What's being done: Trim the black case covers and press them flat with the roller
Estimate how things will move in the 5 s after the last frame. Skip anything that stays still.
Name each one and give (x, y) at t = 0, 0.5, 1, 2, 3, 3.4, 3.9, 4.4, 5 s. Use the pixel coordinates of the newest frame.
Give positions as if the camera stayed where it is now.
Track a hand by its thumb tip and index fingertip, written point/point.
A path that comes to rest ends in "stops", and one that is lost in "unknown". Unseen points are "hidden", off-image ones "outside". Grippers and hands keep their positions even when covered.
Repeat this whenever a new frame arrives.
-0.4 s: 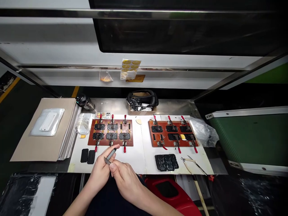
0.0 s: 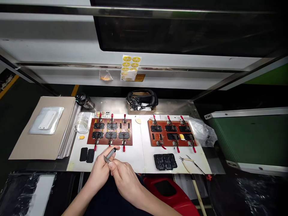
white-handled trimming knife: (108, 161) (109, 161) (120, 149) (127, 149) (109, 158) (114, 153) (126, 149) (133, 167) (128, 159)
black case cover: (110, 155) (111, 156) (110, 156) (119, 156) (112, 152) (111, 151) (113, 153) (117, 155) (118, 165)
left hand: (115, 153)/(119, 145) (114, 155)/(118, 146) (116, 152)/(119, 146) (122, 159)/(122, 151) (113, 155)/(116, 146) (113, 151)/(115, 144) (114, 152)/(117, 145) (111, 158)/(124, 154) (119, 165)/(118, 162)
right hand: (111, 162)/(112, 174) (112, 160)/(114, 171) (122, 151)/(123, 162) (120, 150)/(119, 145) (111, 157)/(112, 167) (116, 152)/(116, 163) (119, 146)/(120, 157) (127, 144)/(124, 149) (121, 162)/(125, 165)

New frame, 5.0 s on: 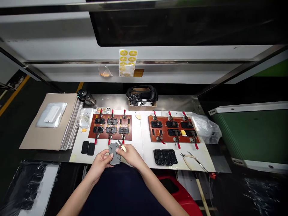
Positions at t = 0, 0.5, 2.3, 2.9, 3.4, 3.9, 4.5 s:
white-handled trimming knife: (123, 148) (115, 158) (107, 148) (108, 151) (108, 152) (97, 165) (98, 163)
black case cover: (114, 154) (110, 161) (102, 148) stops
black case cover: (91, 149) (91, 149) (91, 149) (91, 149) (92, 148) (90, 164) (88, 166)
left hand: (114, 153)/(115, 151) (94, 156)/(93, 152) unknown
right hand: (116, 150)/(121, 153) (112, 161)/(114, 163) (104, 149)/(105, 148) (104, 150)/(106, 151) (105, 151)/(106, 152) (92, 164)/(96, 163) (96, 165)/(95, 169)

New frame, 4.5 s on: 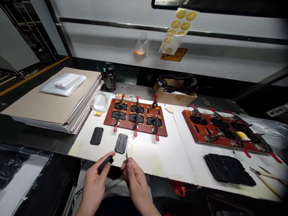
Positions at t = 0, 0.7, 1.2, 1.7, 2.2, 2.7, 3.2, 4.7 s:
white-handled trimming knife: (127, 158) (110, 178) (111, 180) (112, 181) (114, 179) (113, 182) (115, 180) (141, 170)
black case cover: (105, 164) (111, 169) (113, 172) (113, 173) (114, 172) (115, 174) (116, 174) (111, 177)
left hand: (111, 160)/(112, 152) (113, 171)/(118, 157) (116, 172)/(122, 159) (116, 175)/(122, 161) (116, 176)/(121, 161) (117, 176)/(122, 163) (116, 178)/(123, 165) (111, 172)/(114, 162)
right hand: (127, 162)/(121, 171) (111, 179)/(111, 189) (112, 181)/(113, 193) (113, 182)/(114, 195) (114, 180)/(113, 191) (113, 183)/(111, 191) (116, 183)/(113, 190) (132, 171)/(133, 168)

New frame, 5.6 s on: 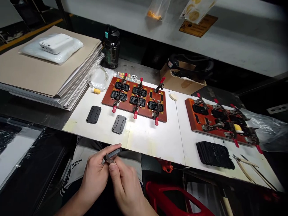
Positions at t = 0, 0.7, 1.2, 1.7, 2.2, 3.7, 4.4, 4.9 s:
white-handled trimming knife: (112, 161) (108, 162) (109, 161) (109, 162) (111, 161) (133, 142) (129, 128) (137, 137)
black case cover: (113, 154) (111, 155) (111, 154) (111, 154) (112, 154) (118, 156) (110, 124) (113, 123)
left hand: (111, 159)/(119, 146) (110, 160)/(118, 146) (110, 157)/(117, 146) (111, 158)/(116, 145) (111, 158)/(118, 145) (105, 159)/(121, 155) (109, 124)/(107, 117) (102, 113)/(97, 106)
right hand: (112, 164)/(109, 173) (108, 164)/(108, 174) (110, 162)/(109, 171) (108, 165)/(108, 176) (111, 163)/(112, 175) (124, 140)/(124, 138) (125, 131)/(126, 122) (133, 135)/(131, 133)

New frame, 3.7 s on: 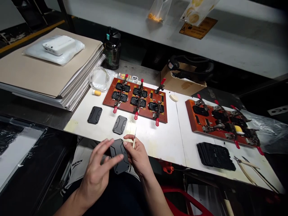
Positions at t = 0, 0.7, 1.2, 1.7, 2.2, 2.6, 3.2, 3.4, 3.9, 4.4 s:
white-handled trimming knife: (134, 142) (130, 129) (138, 138) (132, 140) (131, 134) (109, 150) (110, 151) (110, 150) (109, 151) (116, 145)
black case cover: (119, 156) (111, 124) stops
black case cover: (94, 115) (94, 115) (99, 111) (108, 140) (109, 144) (113, 143) (113, 145) (114, 144) (113, 144) (111, 145)
left hand: (107, 160)/(122, 156) (109, 124)/(108, 117) (103, 114)/(98, 107) (101, 131)/(103, 125) (112, 144)/(116, 138) (112, 147)/(117, 137) (112, 150)/(118, 139) (113, 148)/(117, 138) stops
right hand: (125, 141)/(125, 139) (125, 132)/(127, 122) (134, 136)/(132, 134) (123, 136)/(121, 132) (130, 138)/(124, 145) (110, 151)/(108, 159) (111, 152)/(109, 161) (112, 151)/(111, 160) (110, 152)/(110, 163) (117, 147)/(119, 159)

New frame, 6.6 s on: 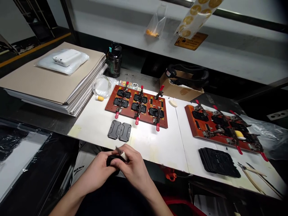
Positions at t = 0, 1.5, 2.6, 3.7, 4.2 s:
white-handled trimming knife: (123, 155) (109, 161) (131, 150) (150, 138) (155, 139)
black case cover: (114, 163) (112, 153) (115, 157) (99, 126) hidden
left hand: (120, 163)/(128, 159) (113, 156)/(120, 142) (115, 150)/(119, 146) (100, 104)/(99, 98) unknown
right hand: (115, 156)/(116, 152) (111, 161)/(110, 172) (122, 147)/(120, 146) (152, 140)/(152, 132) (154, 145)/(157, 140)

